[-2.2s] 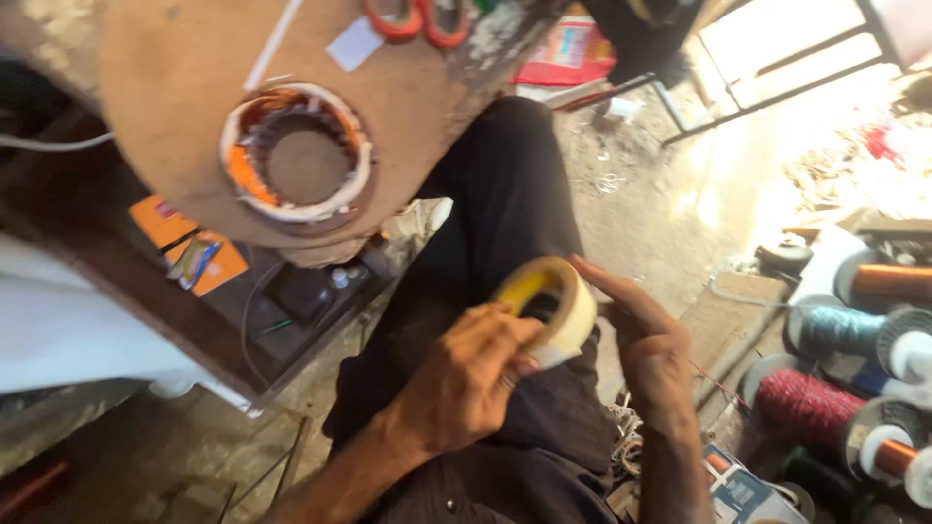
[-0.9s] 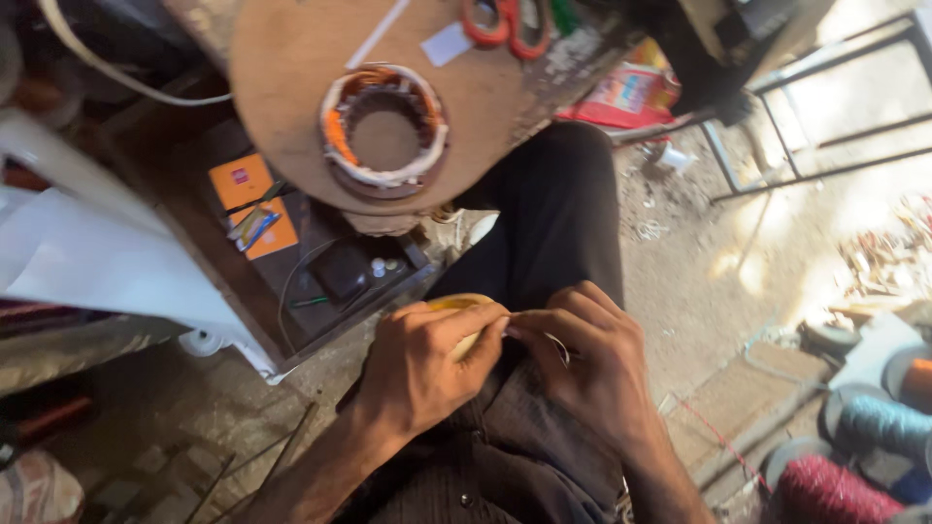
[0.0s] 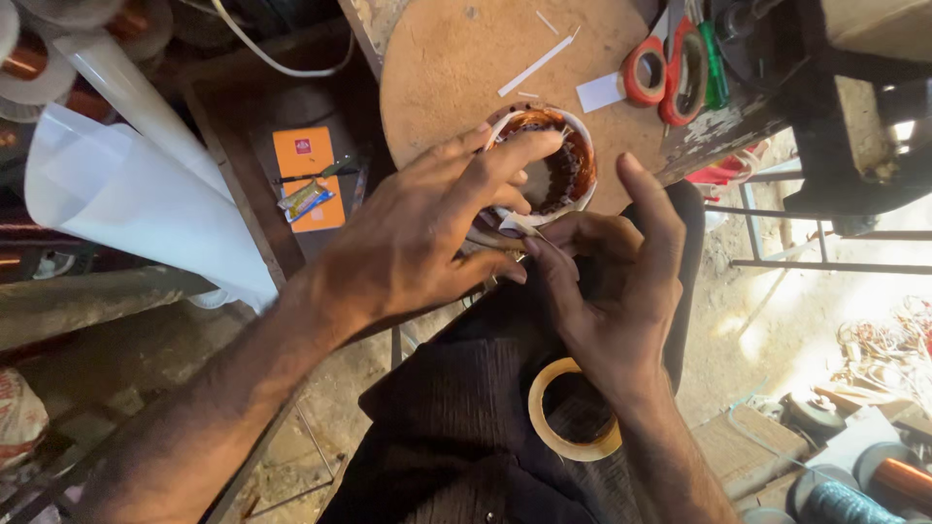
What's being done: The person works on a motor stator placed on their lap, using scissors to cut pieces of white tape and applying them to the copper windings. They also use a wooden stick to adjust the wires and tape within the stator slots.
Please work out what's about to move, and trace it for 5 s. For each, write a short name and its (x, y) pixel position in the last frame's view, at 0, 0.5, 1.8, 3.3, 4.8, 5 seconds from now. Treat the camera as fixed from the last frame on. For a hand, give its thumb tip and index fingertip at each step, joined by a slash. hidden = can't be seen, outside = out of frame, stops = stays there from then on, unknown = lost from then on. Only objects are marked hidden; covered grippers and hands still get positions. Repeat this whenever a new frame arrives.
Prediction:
red-handled scissors: (671, 41) (671, 41) (671, 41) (671, 41) (677, 37) (709, 45)
short strip of masking tape: (518, 223) (527, 224) hidden (543, 233) stops
left hand: (534, 283)/(547, 130) (515, 202)/(530, 124) (511, 206)/(520, 199) (541, 318)/(543, 284) (529, 293)/(539, 268) (516, 266)/(518, 210)
right hand: (537, 243)/(630, 170) (568, 246)/(668, 177) (555, 238)/(543, 205) (553, 314)/(548, 287) (654, 108)/(667, 70) (702, 83)/(713, 49)

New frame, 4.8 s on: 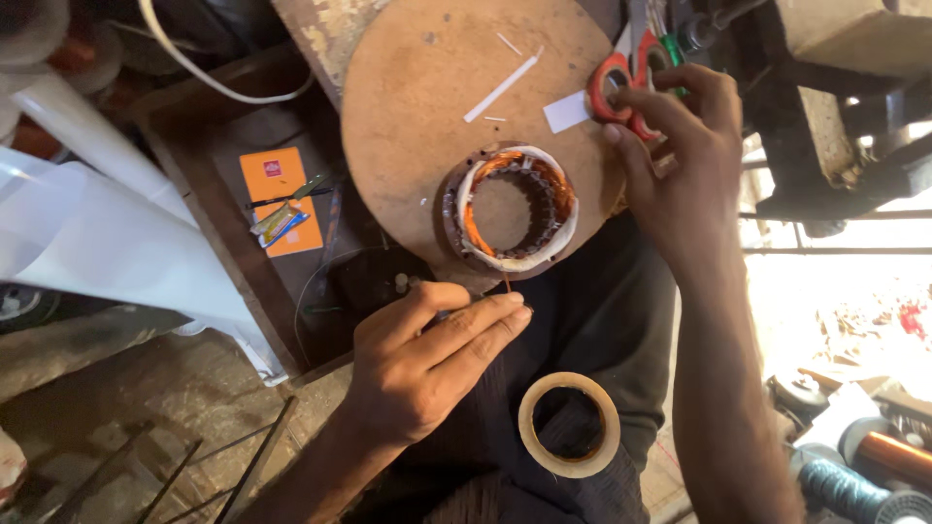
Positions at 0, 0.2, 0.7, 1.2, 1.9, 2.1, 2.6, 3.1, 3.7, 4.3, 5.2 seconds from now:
red-handled scissors: (636, 51) (665, 60) (612, 249) (389, 523) (588, 444) (698, 406) (695, 362) (677, 351) (631, 381) (625, 378) (638, 437)
long thin cream sleeve stick: hidden hidden hidden hidden hidden hidden hidden hidden hidden (671, 32) (682, 295)
left hand: (509, 334)/(516, 310) (493, 307)/(489, 258) (377, 330)/(374, 291) (228, 437)/(218, 422) (290, 332)/(284, 327) (528, 76)/(529, 35) outside outside outside outside (608, 319)/(525, 225)
right hand: (619, 132)/(628, 96) (664, 107)/(672, 75) (624, 293)/(589, 271) outside/(393, 507) (524, 522)/(552, 476) (601, 459)/(612, 426) (611, 396)/(620, 399) (602, 405)/(615, 402) (587, 471)/(584, 421) (571, 455)/(576, 403) outside/(534, 425)

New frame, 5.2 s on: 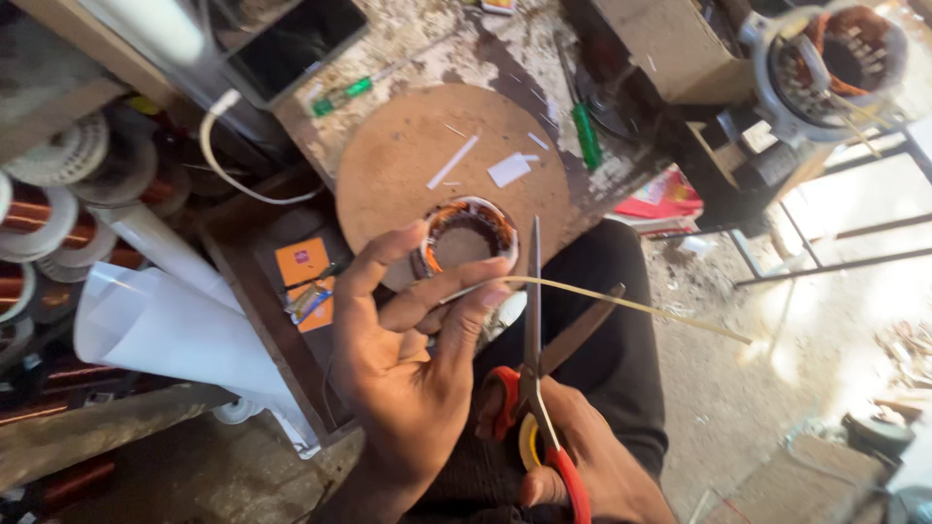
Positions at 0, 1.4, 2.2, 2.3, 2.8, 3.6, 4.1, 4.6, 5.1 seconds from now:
red-handled scissors: (530, 386) (513, 371) (529, 194) (512, 174) stops
long thin cream sleeve stick: (597, 295) (553, 303) (433, 146) stops
short cream sleeve piece: hidden hidden (436, 381) (412, 355) (347, 367) (337, 339) (341, 344) (395, 326) (437, 312)
left hand: (483, 290)/(409, 228) (483, 321)/(489, 306) (438, 387)/(446, 370) (415, 352)/(419, 336) (340, 357)/(342, 347) (348, 343)/(332, 313) (353, 350)/(336, 320) (392, 354)/(373, 332) (436, 315)/(448, 296)
right hand: (533, 497)/(486, 416) (539, 496)/(504, 439) (558, 259)/(571, 214) (541, 253)/(549, 218) (417, 339)/(402, 326) (409, 357)/(410, 344) (406, 360)/(410, 344) (396, 369)/(398, 305) (492, 377)/(482, 377)

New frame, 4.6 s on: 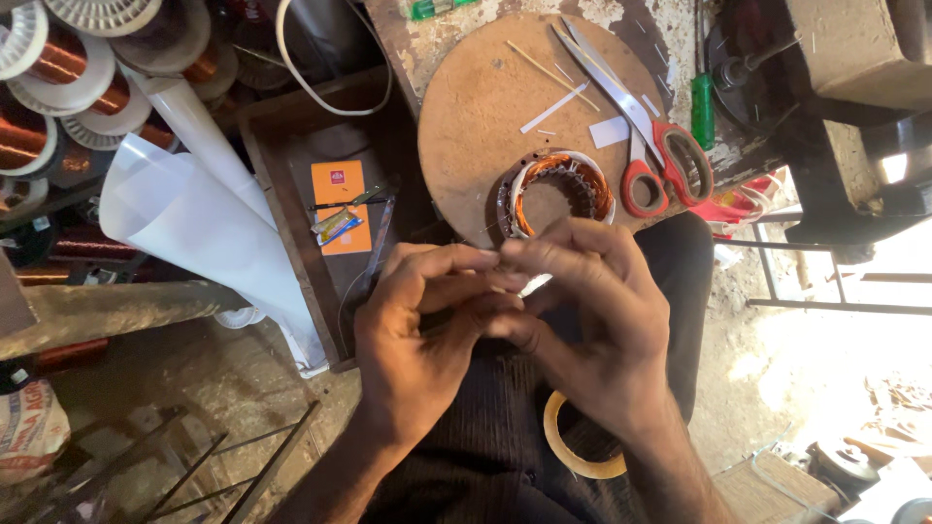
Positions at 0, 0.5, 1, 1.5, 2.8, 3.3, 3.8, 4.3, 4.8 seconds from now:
red-handled scissors: (644, 127) (644, 127) (644, 127) (644, 127) (644, 127) (654, 119) (744, 275) (649, 359) (668, 407)
long thin cream sleeve stick: (552, 76) (552, 76) (552, 76) (552, 76) (552, 76) (552, 76) (605, 67) (744, 294) (759, 340)
short cream sleeve piece: (497, 272) (533, 269) hidden hidden hidden (531, 275) stops
left hand: (491, 300)/(479, 272) (525, 266)/(549, 250) (553, 256)/(569, 221) (551, 254)/(566, 253) (558, 278)/(566, 257) (536, 67)/(549, 44) (586, 74)/(585, 58) (677, 287)/(681, 236) (707, 363)/(707, 340)
right hand: (497, 318)/(523, 248) (590, 347)/(590, 346) (617, 262)/(626, 249) (580, 251)/(584, 231) (582, 281)/(574, 254) (659, 173)/(682, 129) (657, 329)/(669, 285) (621, 504)/(584, 399) outside/(608, 465)

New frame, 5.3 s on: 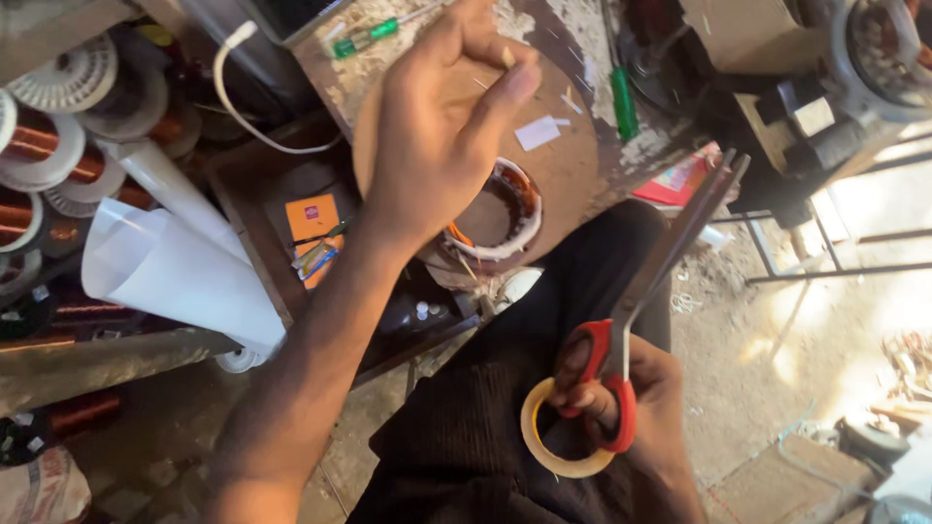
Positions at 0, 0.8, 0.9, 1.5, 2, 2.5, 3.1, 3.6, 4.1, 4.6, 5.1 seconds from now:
red-handled scissors: (623, 320) (576, 119) stops
long thin cream sleeve stick: (546, 198) (496, 103) stops
short cream sleeve piece: (508, 58) (351, 305) (323, 318) (295, 259) (319, 269) (373, 257) (424, 247) (437, 245) (452, 243) (448, 249) (445, 256)
left hand: (521, 70)/(510, 13) (339, 292)/(352, 282) (318, 300)/(325, 295) (310, 270)/(304, 242) (338, 280)/(327, 254) (396, 288)/(386, 257) (427, 271)/(443, 244) (405, 271)/(417, 225) (451, 270)/(468, 260) (452, 282)/(468, 272) (442, 260)/(468, 250)
right hand: (571, 395)/(569, 366) (431, 287)/(398, 249) (391, 292)/(366, 266) (402, 294)/(397, 271) (397, 290)/(394, 264) (389, 294)/(381, 226) (540, 272)/(540, 273) (514, 279)/(525, 256) (501, 248)/(501, 237) (502, 247)/(501, 225) (497, 283)/(509, 254)

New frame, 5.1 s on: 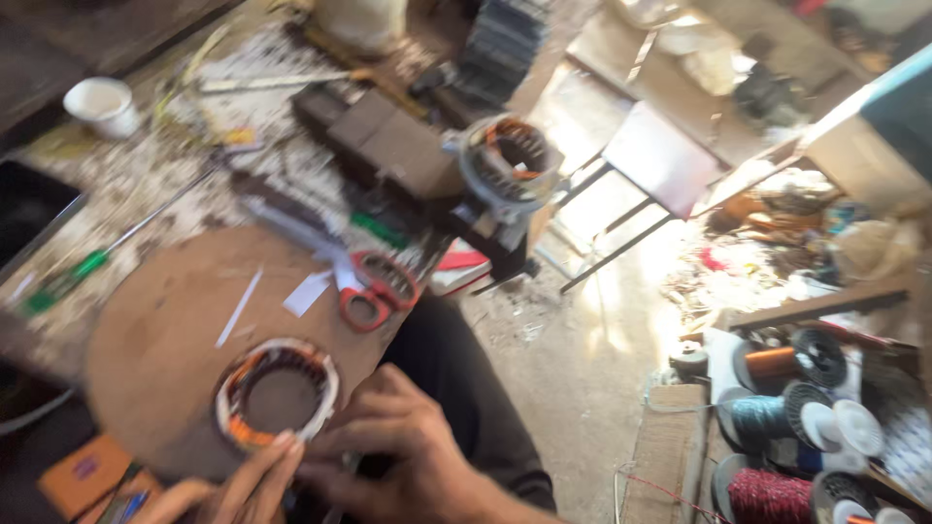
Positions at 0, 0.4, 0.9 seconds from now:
left hand: (276, 454)/(297, 429) (276, 521)/(261, 510) outside
right hand: (309, 479)/(305, 448) (410, 419)/(400, 408) (432, 392)/(435, 382)

